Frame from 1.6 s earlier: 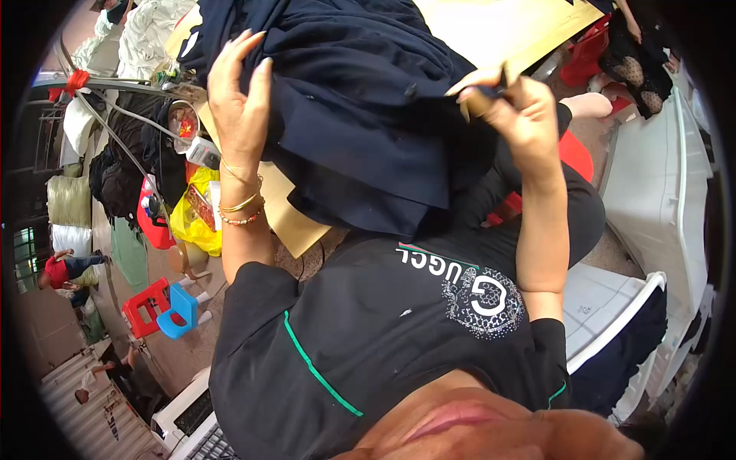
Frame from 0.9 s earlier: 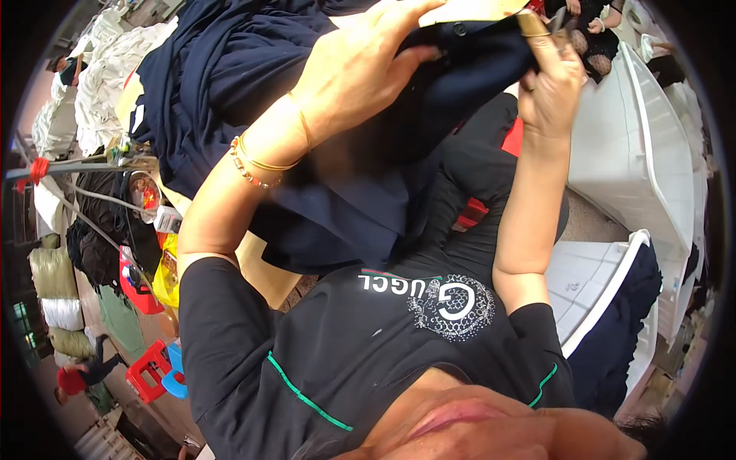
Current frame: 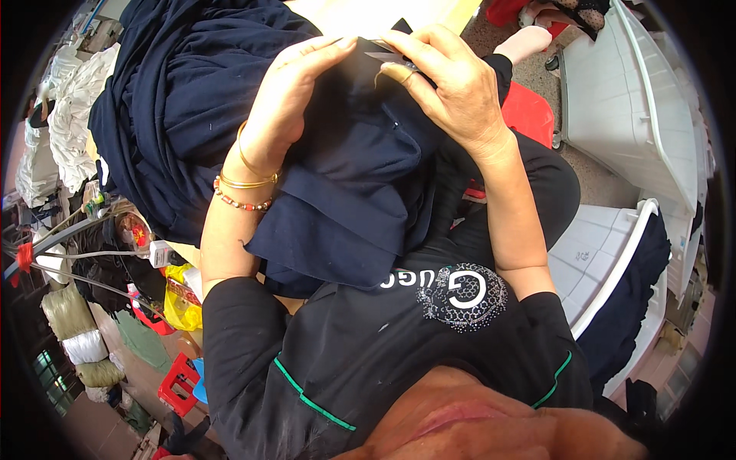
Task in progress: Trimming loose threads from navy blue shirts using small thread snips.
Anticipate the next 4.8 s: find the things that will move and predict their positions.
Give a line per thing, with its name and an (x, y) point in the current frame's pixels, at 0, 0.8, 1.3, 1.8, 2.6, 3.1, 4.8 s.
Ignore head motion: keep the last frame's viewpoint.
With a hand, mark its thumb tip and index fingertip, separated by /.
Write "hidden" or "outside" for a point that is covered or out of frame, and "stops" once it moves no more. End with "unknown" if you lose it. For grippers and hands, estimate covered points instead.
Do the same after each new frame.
small metal thread snips: (397, 60) (384, 67) (336, 87) (322, 93) (295, 102) (280, 102) hidden
navy blue buttoned shirt: (345, 161) (327, 179) (312, 188) (312, 193) (296, 192) (295, 195) (292, 220)
left hand: (345, 45)/(363, 38) (300, 106)/(291, 71) (299, 98)/(299, 85) (295, 102)/(304, 92) (253, 68)/(264, 52) (253, 60)/(264, 43) unknown
right hand: (389, 71)/(385, 38) (375, 75)/(373, 47) (336, 104)/(321, 72) (332, 102)/(308, 77) (304, 117)/(279, 88) (291, 111)/(262, 87) outside

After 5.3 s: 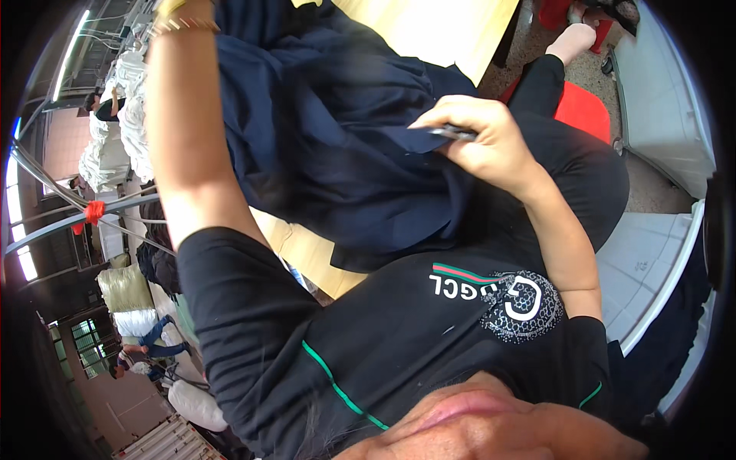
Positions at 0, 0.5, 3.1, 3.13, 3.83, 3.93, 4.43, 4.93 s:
small metal thread snips: (453, 132) (566, 36) (485, 86) (484, 87) (474, 90) (473, 90) (515, 92) (473, 81)
navy blue buttoned shirt: (351, 138) (385, 133) (416, 150) (417, 151) (416, 151) (416, 153) (412, 156) (397, 154)
left hand: outside (306, 101)/(300, 90) (434, 65)/(439, 63) (435, 65)/(441, 63) (425, 71)/(433, 65) (425, 71)/(433, 65) (437, 95)/(445, 81) (379, 96)/(392, 81)
right hand: (443, 141)/(425, 126) (555, 45)/(543, 36) (477, 93)/(475, 61) (470, 94)/(467, 62) (472, 100)/(467, 68) (471, 98)/(466, 69) (481, 100)/(475, 76) (434, 81)/(431, 35)

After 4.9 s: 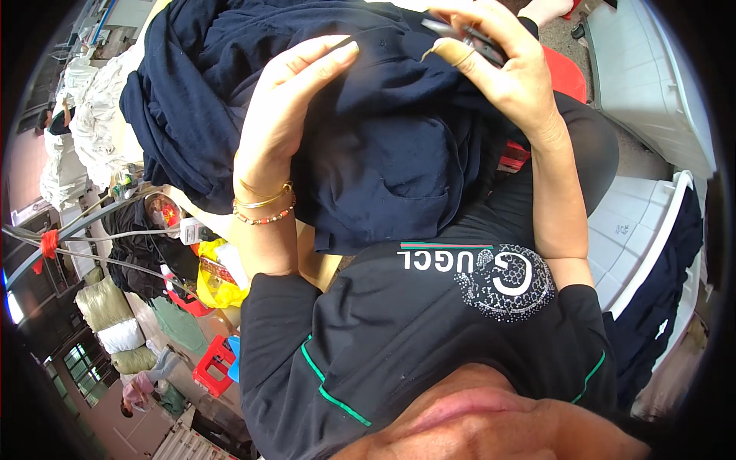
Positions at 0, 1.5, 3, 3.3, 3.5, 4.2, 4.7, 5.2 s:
small metal thread snips: (465, 38) (374, 37) (390, 172) (403, 178) (411, 192) (342, 85) (280, 86) (413, 117)
navy blue buttoned shirt: (368, 127) (344, 133) (290, 115) (293, 115) (330, 143) (319, 162) (322, 118) (354, 170)
left hand: (342, 60)/(357, 42) (297, 71)/(311, 51) unknown
right hand: (414, 37)/outside (370, 54)/(359, 12) (397, 169)/(375, 152) (393, 177)/(381, 162) (412, 187)/(388, 175) (323, 101)/(323, 77) (276, 108)/(295, 96) (385, 130)/(378, 111)

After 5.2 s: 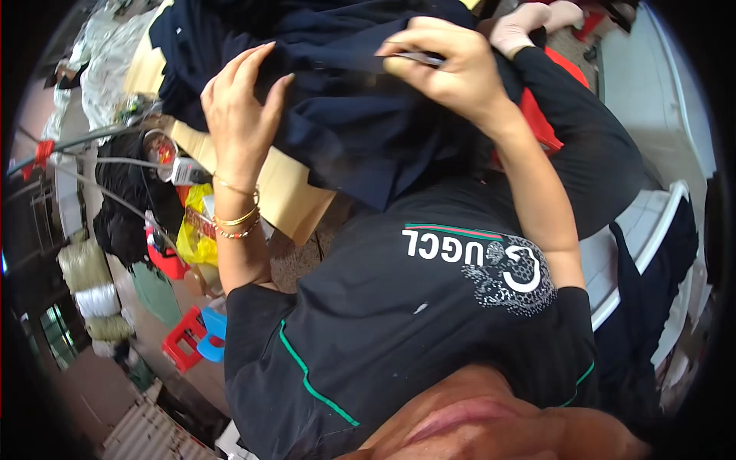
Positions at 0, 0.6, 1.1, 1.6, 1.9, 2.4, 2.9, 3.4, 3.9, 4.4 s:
small metal thread snips: (420, 58) (592, 109) (538, 85) (465, 55) (455, 71) (429, 73) (442, 75) (436, 61) (430, 46) (438, 36)
navy blue buttoned shirt: (357, 103) (387, 97) (406, 114) (403, 114) (400, 115) (399, 116) (400, 118) (401, 108) (387, 106) (379, 104)
left hand: (287, 76)/(271, 46) (344, 64)/(350, 35) (408, 77)/(417, 47) (377, 82)/(406, 68) (385, 80)/(400, 65) (382, 81)/(397, 64) (386, 80)/(397, 64) (400, 63)/(405, 45) (374, 37)/(384, 28) (385, 54)/(378, 28)
right hand: (392, 66)/(388, 47) (541, 94)/(544, 75) (499, 91)/(499, 80) (469, 56)/(455, 29) (444, 86)/(436, 47) (430, 88)/(416, 56) (440, 91)/(429, 57) (456, 52)/(451, 23) (429, 57)/(423, 20) (436, 43)/(431, 16)

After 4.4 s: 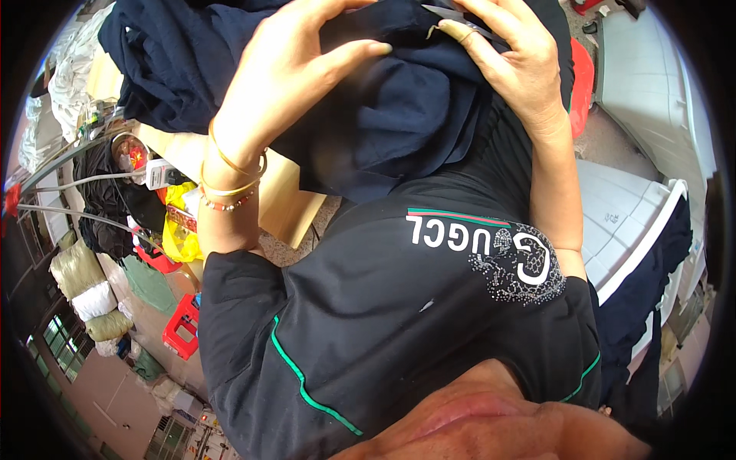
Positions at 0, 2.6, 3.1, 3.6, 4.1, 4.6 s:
small metal thread snips: (455, 16) (455, 81) (476, 70) (494, 60) (515, 50) (624, 43)
navy blue buttoned shirt: (379, 98) (314, 62) (357, 43) (466, 30) (368, 101) (400, 95)
right hand: (452, 25)/outside (429, 101)/(431, 61) unknown

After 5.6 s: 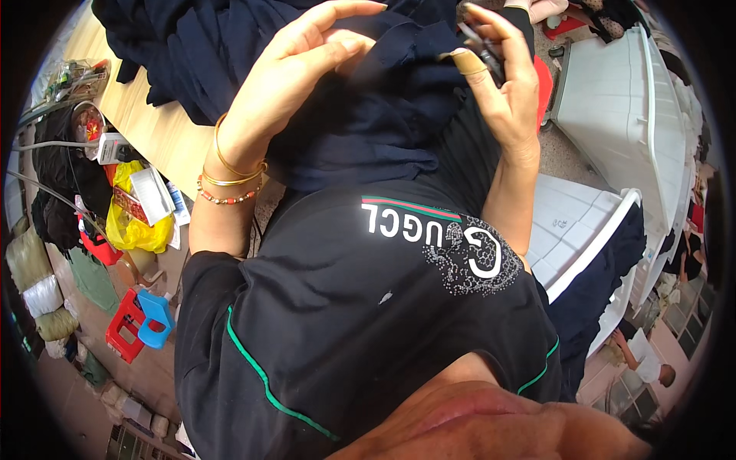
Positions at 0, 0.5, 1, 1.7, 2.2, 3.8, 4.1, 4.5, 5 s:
small metal thread snips: (481, 48) (411, 71) (398, 70) (540, 66) (501, 64) (476, 55) (479, 57) (483, 59) (446, 33)
navy blue buttoned shirt: (368, 98) (361, 111) (356, 118) (325, 21) hidden (337, 74) (372, 80) (356, 72) (361, 71)
left hand: (359, 43)/(378, 14) (356, 76)/(383, 3) (372, 50)/outside outside unknown
right hand: (455, 48)/(470, 10) (405, 84)/(399, 50) (411, 84)/(401, 58) (533, 76)/(542, 54) (481, 60)/(494, 36) (437, 43)/(445, 39) (514, 89)/(535, 89) (448, 56)/(463, 25) (439, 41)/(450, 12)

